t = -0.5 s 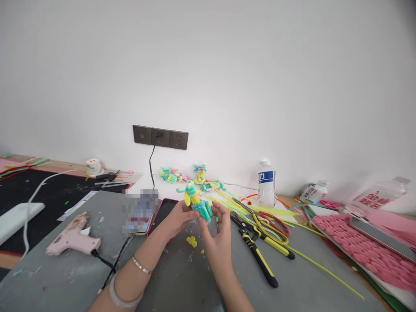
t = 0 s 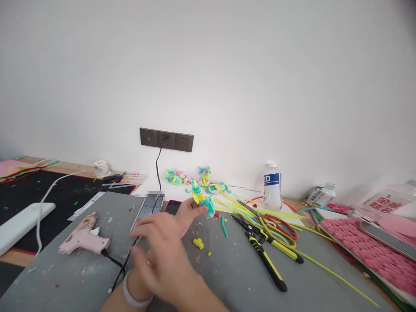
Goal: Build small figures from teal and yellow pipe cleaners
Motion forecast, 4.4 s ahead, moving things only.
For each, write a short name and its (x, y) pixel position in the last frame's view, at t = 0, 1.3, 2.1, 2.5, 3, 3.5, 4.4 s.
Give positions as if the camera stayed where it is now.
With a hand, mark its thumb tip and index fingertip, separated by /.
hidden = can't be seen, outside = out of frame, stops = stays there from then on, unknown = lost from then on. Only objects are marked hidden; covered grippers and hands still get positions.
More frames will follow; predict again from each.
pink hot glue gun: (83, 238) (234, 215) (231, 241) stops
right hand: (134, 251)/(129, 240) (217, 223)/(205, 229) (228, 253)/(212, 250) stops

